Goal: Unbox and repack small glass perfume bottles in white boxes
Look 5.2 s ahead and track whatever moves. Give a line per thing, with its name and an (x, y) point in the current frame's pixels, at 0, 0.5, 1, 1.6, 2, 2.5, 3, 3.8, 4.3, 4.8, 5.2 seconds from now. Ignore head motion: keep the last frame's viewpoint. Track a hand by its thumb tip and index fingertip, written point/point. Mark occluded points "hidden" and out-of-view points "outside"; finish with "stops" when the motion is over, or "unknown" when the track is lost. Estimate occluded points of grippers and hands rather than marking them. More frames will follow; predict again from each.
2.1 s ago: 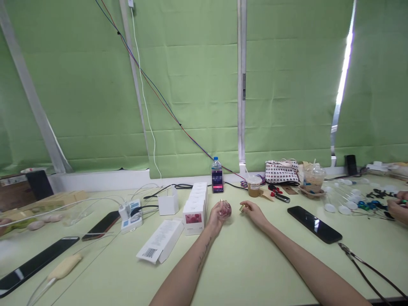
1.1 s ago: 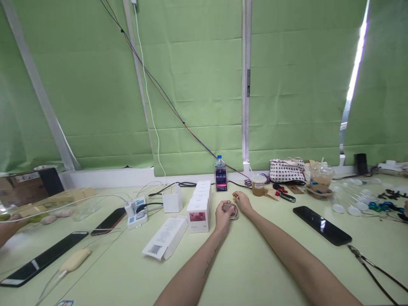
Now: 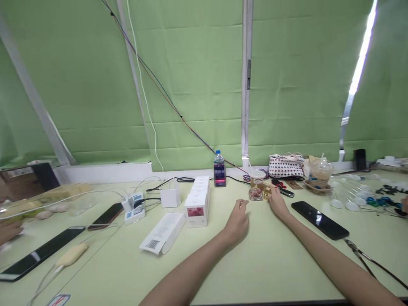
white box with pink picture: (196, 215) (190, 214) (241, 226) (239, 222) (238, 213) (235, 208) (236, 208) (235, 219) (232, 228) (225, 224) (225, 224)
pink glass perfume bottle: hidden hidden hidden hidden hidden hidden hidden hidden (253, 222) (263, 220) (258, 206)
left hand: (246, 216)/(246, 199) (198, 208)/(190, 199) (246, 215)/(238, 203) (244, 230)/(242, 208) (247, 226)/(238, 203) (239, 221)/(232, 199) (239, 221)/(232, 199) (242, 229)/(234, 214) (237, 245)/(231, 221) (267, 229)/(262, 217) (263, 218)/(257, 201)
right hand: (266, 196)/(263, 189) (253, 199)/(253, 190) (246, 214)/(239, 207) (250, 215)/(243, 206) (246, 209)/(240, 197) (245, 207)/(244, 204) (248, 209)/(245, 200) (254, 217)/(250, 216) (263, 220)/(258, 218) (267, 217)/(264, 218) (266, 208)/(261, 206)

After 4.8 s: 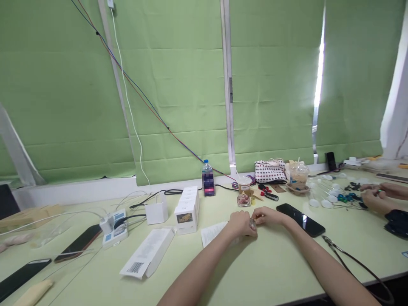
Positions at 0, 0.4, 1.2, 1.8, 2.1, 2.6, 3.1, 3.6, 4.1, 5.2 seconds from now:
white box with pink picture: (213, 235) (213, 235) (213, 235) (213, 235) (213, 235) (220, 234) (223, 218) (227, 214) (229, 214) (216, 211)
pink glass perfume bottle: (252, 225) (247, 211) (250, 203) (249, 200) (248, 197) (247, 201) stops
white cardboard insert: hidden hidden hidden hidden hidden hidden hidden hidden (240, 201) (246, 245)
left hand: (258, 234)/(252, 223) (253, 223)/(247, 207) (247, 210)/(246, 199) (249, 207)/(247, 198) (250, 204)/(246, 196) (242, 237)/(232, 215) (224, 224)/(226, 206) (226, 227)/(221, 206) (229, 230)/(223, 205) unknown
right hand: (257, 221)/(254, 223) (255, 213)/(251, 212) (257, 205)/(256, 198) (255, 203)/(250, 197) (256, 203)/(250, 193) (260, 193)/(256, 189) (232, 215)/(231, 218) (237, 208)/(238, 210) (248, 200)/(245, 201) (229, 220)/(228, 211)

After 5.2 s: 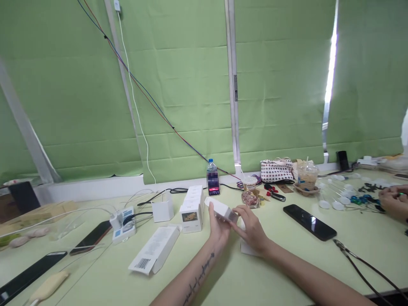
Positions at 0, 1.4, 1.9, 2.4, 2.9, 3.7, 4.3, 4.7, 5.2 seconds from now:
white box with pink picture: (221, 211) (244, 213) (256, 200) (239, 218) (145, 242) (139, 256) (154, 248) stops
white cardboard insert: (250, 247) (250, 247) (255, 242) (237, 235) (155, 253) (123, 274) (118, 261) stops
white box with yellow picture: (191, 220) (191, 220) (191, 220) (191, 220) (191, 220) (188, 222) (217, 235) (219, 229) (222, 222)
right hand: (234, 221)/(233, 212) (251, 200)/(252, 197) (261, 192)/(266, 194) (245, 213)/(245, 207) (215, 238)/(211, 239) (195, 224)/(193, 217) (228, 225)/(223, 217) (227, 224)/(220, 214) (232, 213)/(231, 206)

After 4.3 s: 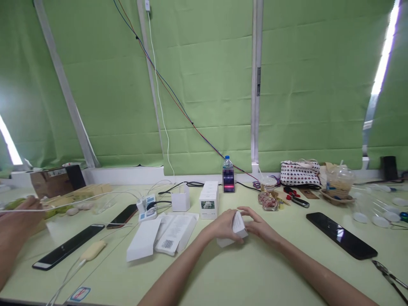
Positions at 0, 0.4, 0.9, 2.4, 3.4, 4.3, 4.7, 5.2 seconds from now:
white box with yellow picture: (233, 229) (236, 224) (240, 218) (219, 235) stops
yellow glass perfume bottle: hidden hidden hidden (256, 227) (263, 215) (277, 204) (276, 204) (273, 207)
white cardboard insert: hidden hidden hidden (261, 230) (264, 223) (255, 220) (255, 220) (260, 225)
left hand: (245, 247)/(242, 216) (242, 238)/(241, 213) (243, 235)/(235, 207) (243, 231)/(238, 220) (272, 229)/(263, 206) (275, 210)/(269, 196) (267, 204)/(264, 196) (253, 234)/(251, 215)
right hand: (244, 222)/(238, 213) (243, 220)/(236, 210) (248, 211)/(247, 203) (269, 221)/(262, 208) (281, 217)/(268, 211) (284, 210)/(283, 202) (287, 205)/(286, 200) (267, 219)/(266, 210)

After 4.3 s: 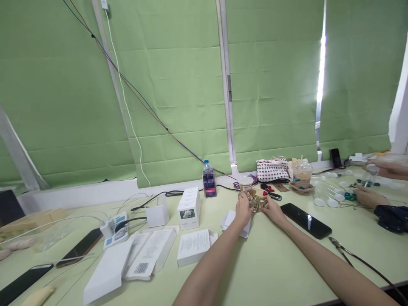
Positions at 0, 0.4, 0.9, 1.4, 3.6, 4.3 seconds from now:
white box with yellow picture: (194, 247) (194, 247) (194, 247) (194, 247) (158, 240) (138, 244)
white cardboard insert: (236, 224) (236, 224) (242, 228) (219, 242) (157, 238) (163, 243)
left hand: (254, 210)/(248, 197) (247, 206)/(243, 198) (235, 239)/(232, 220) (209, 235)/(205, 232) unknown
right hand: (262, 209)/(261, 201) (264, 204)/(262, 199) (247, 221)/(245, 212) (237, 219)/(232, 216) (182, 235)/(188, 235) (192, 219)/(193, 208)

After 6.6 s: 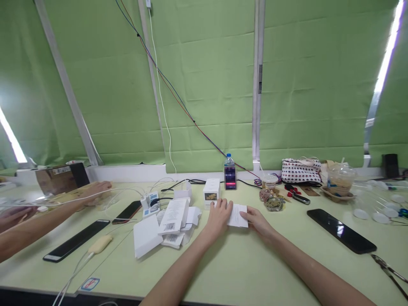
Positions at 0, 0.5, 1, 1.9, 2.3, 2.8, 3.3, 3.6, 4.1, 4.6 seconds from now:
white box with green picture: (234, 215) (225, 224) (220, 223) (220, 223) (220, 223) (220, 223) (220, 223) (220, 223) (227, 214) (234, 219)
green glass perfume bottle: hidden (255, 228) (254, 224) (263, 217) (287, 200) (279, 205) (276, 209) stops
white cardboard insert: hidden (257, 223) (257, 226) (252, 218) (252, 218) (252, 218) (257, 220) (228, 193) (170, 213) (170, 214)
left hand: (225, 223)/(232, 205) (229, 246)/(227, 218) (249, 224)/(252, 223) (273, 230)/(266, 210) (302, 209)/(284, 196) (279, 211)/(274, 195) (258, 229)/(255, 209) (228, 189)/(225, 178) (175, 205)/(169, 200) (231, 217)/(230, 215)
right hand: (240, 212)/(238, 210) (265, 211)/(265, 214) (261, 226)/(264, 229) (279, 213)/(274, 211) (292, 209)/(290, 207) (290, 210)/(287, 204) (284, 207)/(280, 204) (264, 214)/(262, 217) (237, 210)/(240, 218) (243, 205)/(243, 214)

